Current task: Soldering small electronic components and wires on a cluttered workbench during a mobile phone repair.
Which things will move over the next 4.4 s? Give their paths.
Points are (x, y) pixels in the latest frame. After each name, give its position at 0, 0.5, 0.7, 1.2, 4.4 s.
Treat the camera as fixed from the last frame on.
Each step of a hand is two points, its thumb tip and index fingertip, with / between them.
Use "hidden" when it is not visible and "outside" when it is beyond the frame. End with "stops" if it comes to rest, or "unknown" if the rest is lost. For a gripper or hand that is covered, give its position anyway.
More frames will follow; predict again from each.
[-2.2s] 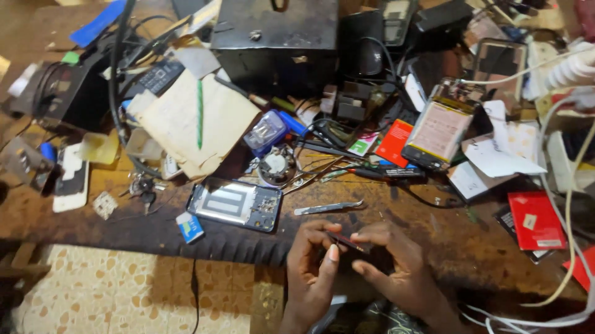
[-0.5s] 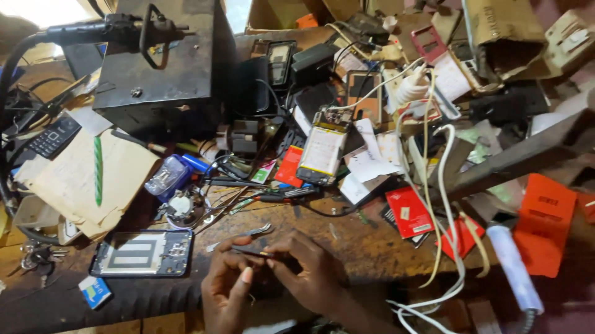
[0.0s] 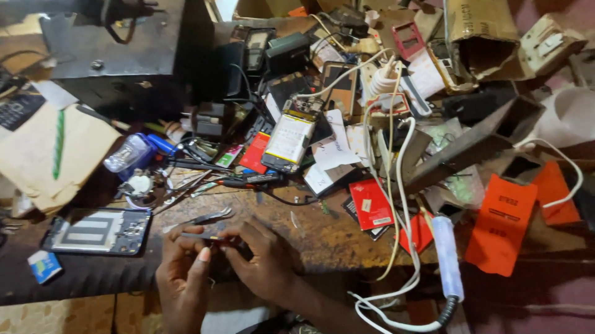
small red phone battery: (206, 238) (204, 238) (211, 234) (227, 236) (216, 235)
soldering iron with pale blue handle: (443, 241) (443, 241) (443, 241) (443, 241) (358, 220)
thin solder wire: (212, 282) (210, 280) (210, 276) (228, 279) (205, 260)
left hand: (202, 249)/(206, 255) (202, 250)/(206, 255) (204, 243)/(206, 250) (214, 246)/(218, 253) (217, 249)/(215, 251)
right hand: (224, 242)/(221, 236) (225, 244)/(222, 239) (224, 241)/(225, 236) (245, 244)/(243, 233) (365, 225)/(373, 223)

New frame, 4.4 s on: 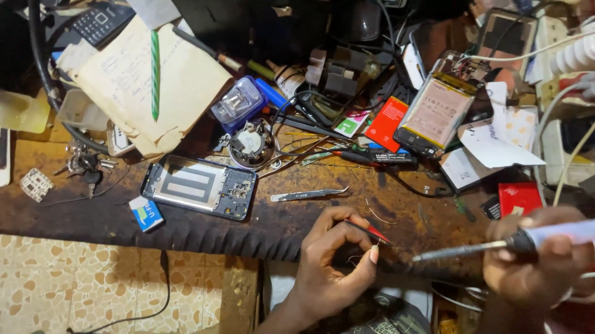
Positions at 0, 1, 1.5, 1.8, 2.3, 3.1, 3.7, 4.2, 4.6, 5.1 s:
soldering iron with pale blue handle: (541, 239) (503, 205) (497, 205) (497, 204) (498, 205) (496, 204) (498, 205) stops
thin solder wire: (357, 259) (357, 252) (356, 251) stops
right hand: (532, 241)/(553, 245) (504, 203)/(499, 204) (500, 201)/(494, 204) (500, 199)/(495, 201) (504, 199)/(499, 202) (501, 196)/(497, 201) (508, 201)/(501, 199) (504, 198)/(501, 200) (506, 204)/(499, 201) (509, 204)/(501, 206)

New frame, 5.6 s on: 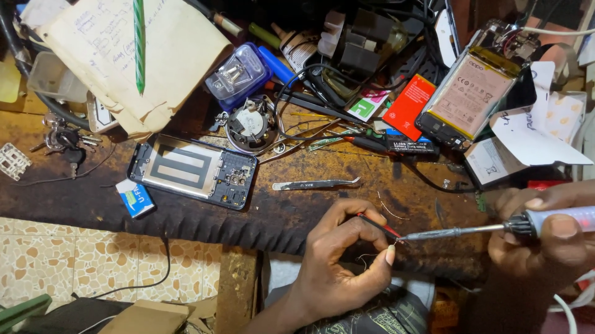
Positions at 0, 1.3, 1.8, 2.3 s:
small red phone battery: (382, 225) (383, 228) (382, 230) (353, 199)
soldering iron with pale blue handle: (543, 223) (550, 228) (573, 231) (593, 286)
left hand: (390, 250)/(382, 249) (387, 251)/(381, 250) (386, 251)/(380, 250) (358, 250)/(351, 249)
right hand: (554, 214)/(536, 215) (546, 219)/(543, 221) (555, 263)/(574, 228) outside/(592, 270)

